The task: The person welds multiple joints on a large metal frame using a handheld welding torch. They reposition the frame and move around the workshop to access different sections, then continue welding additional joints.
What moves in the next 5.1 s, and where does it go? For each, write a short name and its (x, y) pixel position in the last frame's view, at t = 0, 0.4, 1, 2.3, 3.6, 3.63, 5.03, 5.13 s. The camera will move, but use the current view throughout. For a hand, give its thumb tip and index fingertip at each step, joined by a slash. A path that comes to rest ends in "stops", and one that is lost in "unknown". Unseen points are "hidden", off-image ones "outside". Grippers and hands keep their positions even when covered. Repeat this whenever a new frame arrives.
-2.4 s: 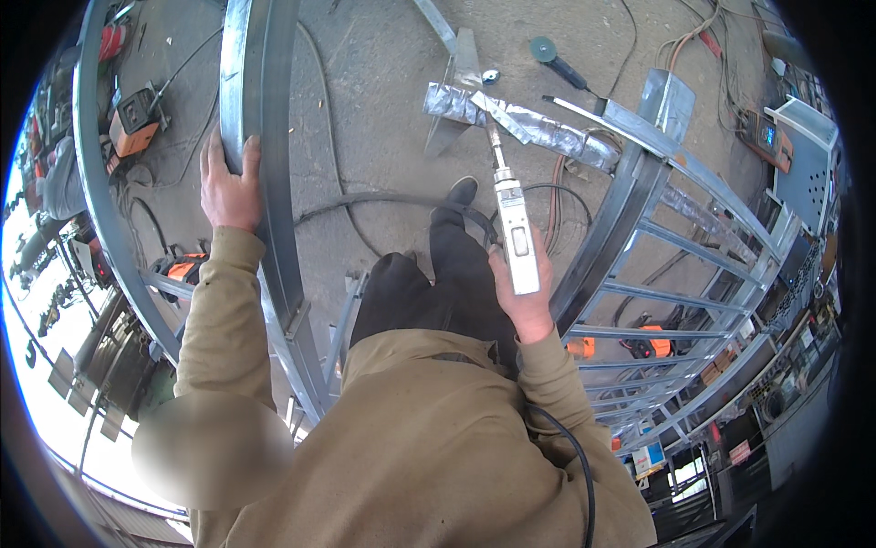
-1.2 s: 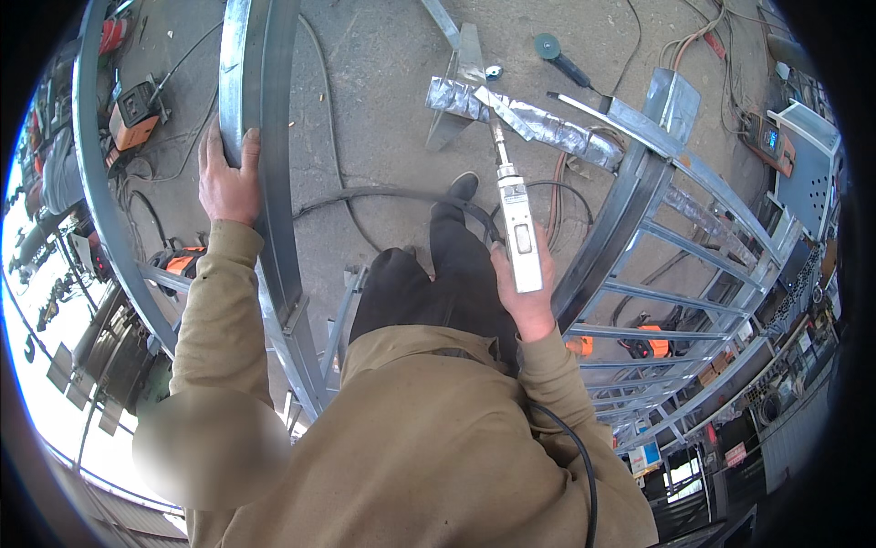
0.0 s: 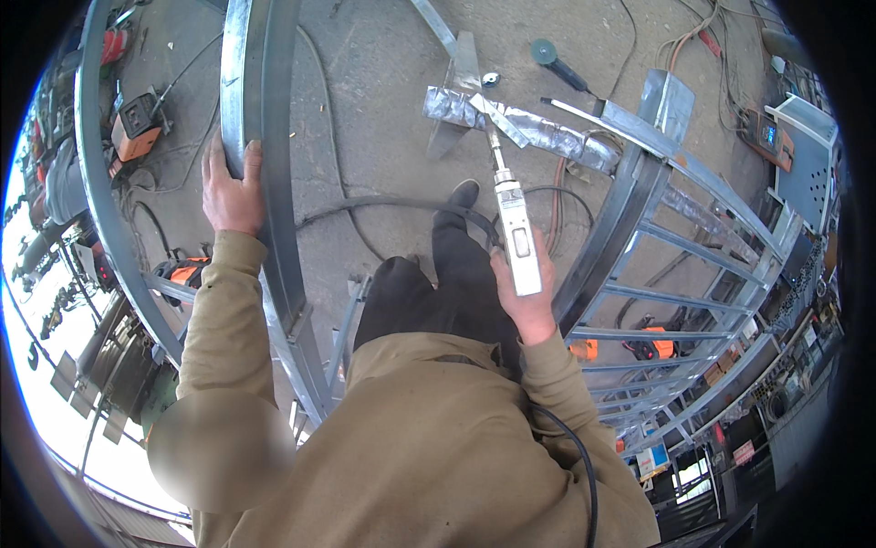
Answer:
silver welding torch with red taped handle and hose: (517, 230) (516, 230) (518, 230) (517, 231) (518, 231) (518, 231) (496, 207) (493, 201)
right hand: (500, 255)/(514, 222) (501, 252)/(513, 235) (500, 251)/(513, 234) (499, 254)/(514, 221) (500, 255)/(515, 221) (500, 255)/(515, 221) (471, 236)/(498, 196) (467, 230)/(494, 188)

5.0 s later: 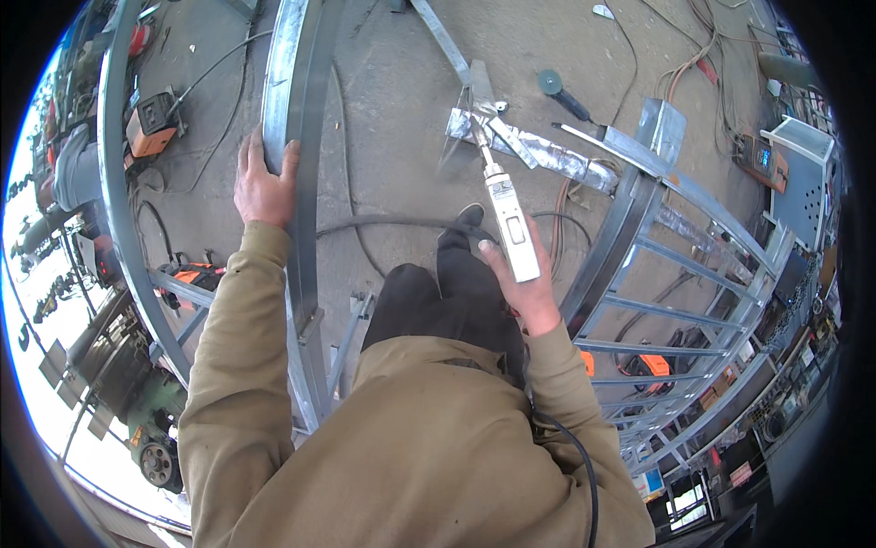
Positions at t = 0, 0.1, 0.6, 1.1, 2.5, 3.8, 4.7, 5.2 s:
silver welding torch with red taped handle and hose: (509, 219) (507, 213) (501, 207) (496, 206) (755, 405) (703, 319) (697, 327) (693, 317)
left hand: (294, 144)/(256, 130) (295, 143)/(257, 129) (295, 145)/(258, 130) (296, 145)/(257, 131) (425, 338)/(450, 315) (637, 213)/(637, 193) (661, 190)/(663, 187) (631, 339)/(608, 334)
right hand: (486, 245)/(511, 209) (483, 239)/(508, 202) (476, 232)/(497, 205) (473, 231)/(494, 207) (762, 414)/(764, 386) (709, 325)/(703, 309) (698, 335)/(699, 317) (697, 322)/(694, 306)

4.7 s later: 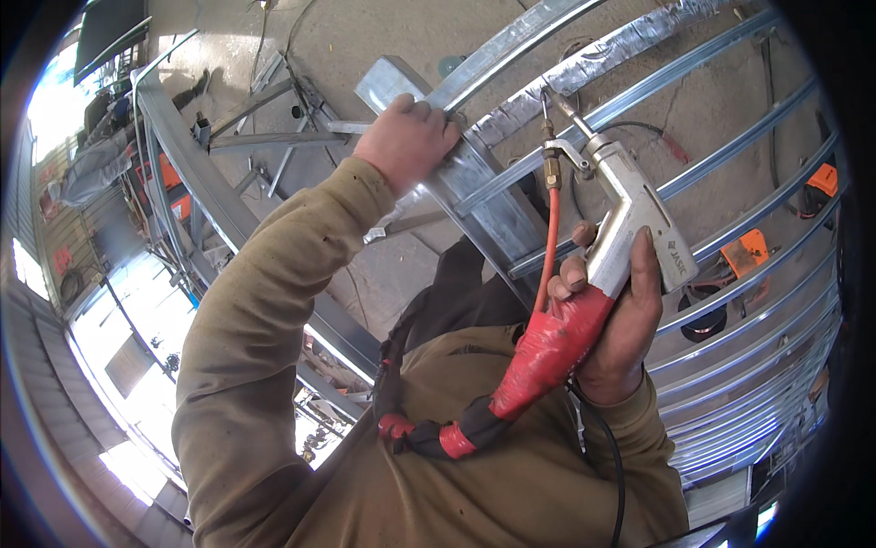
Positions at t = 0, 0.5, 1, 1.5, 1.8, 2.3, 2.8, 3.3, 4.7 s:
silver welding torch with red taped handle and hose: (626, 226) (599, 220) (517, 229) (522, 211) (523, 207) stops
left hand: (432, 142)/(439, 130) (435, 345)/(440, 341) (329, 401)/(347, 402) (331, 412)/(358, 430) (339, 413)/(366, 433) (336, 408)/(361, 428) (346, 410)/(368, 429) (346, 409)/(366, 431) (340, 401)/(365, 427)
right hand: (651, 232)/(612, 211) (626, 214)/(584, 206) (539, 206)/(495, 230) (541, 188)/(502, 213) (539, 183)/(502, 214) (531, 189)/(498, 209) (534, 175)/(497, 212) (530, 182)/(494, 193) (537, 182)/(499, 208)

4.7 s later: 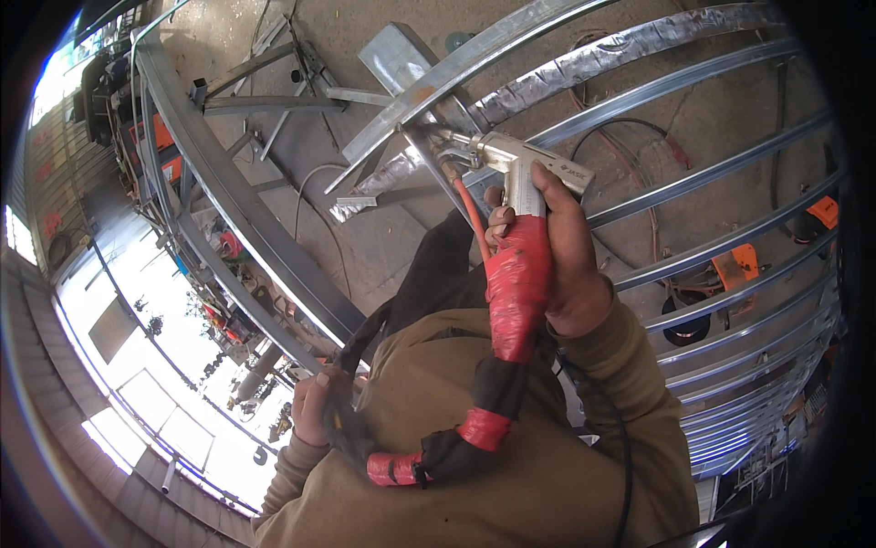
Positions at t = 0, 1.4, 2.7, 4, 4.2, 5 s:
silver welding torch with red taped handle and hose: (524, 184) (516, 183) (513, 194) (268, 370) (261, 337) (277, 294)
left hand: (319, 374)/(344, 401) (315, 368)/(341, 394) (315, 378)/(341, 396) (381, 373)/(372, 321) (366, 357)/(349, 315) (291, 270)/(292, 272)
right hand: (540, 165)/(498, 187) (535, 160)/(493, 193) (529, 168)/(490, 177) (310, 343)/(311, 309) (282, 346)/(266, 303) (479, 339)/(495, 312)

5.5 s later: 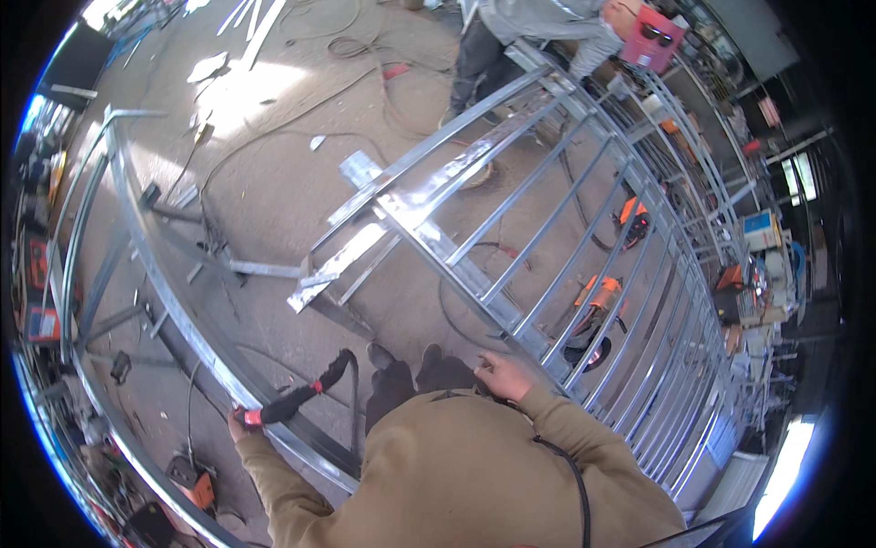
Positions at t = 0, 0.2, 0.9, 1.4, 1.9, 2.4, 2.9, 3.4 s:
silver welding torch with red taped handle and hose: (241, 415) (238, 413) (266, 421) hidden hidden hidden hidden hidden
left hand: (229, 406)/(236, 405) (223, 402)/(230, 400) (420, 361)/(410, 365) (384, 340)/(380, 344) (395, 330)/(390, 327) (492, 383)/(485, 379) (542, 456)/(534, 447) (540, 448)/(528, 447)
right hand: (476, 372)/(479, 355) (487, 375)/(489, 360) (507, 388)/(504, 401) (480, 430)/(480, 429) (466, 448)/(459, 449) (481, 473)/(474, 471) (502, 491)/(492, 492) (528, 483)/(520, 483)

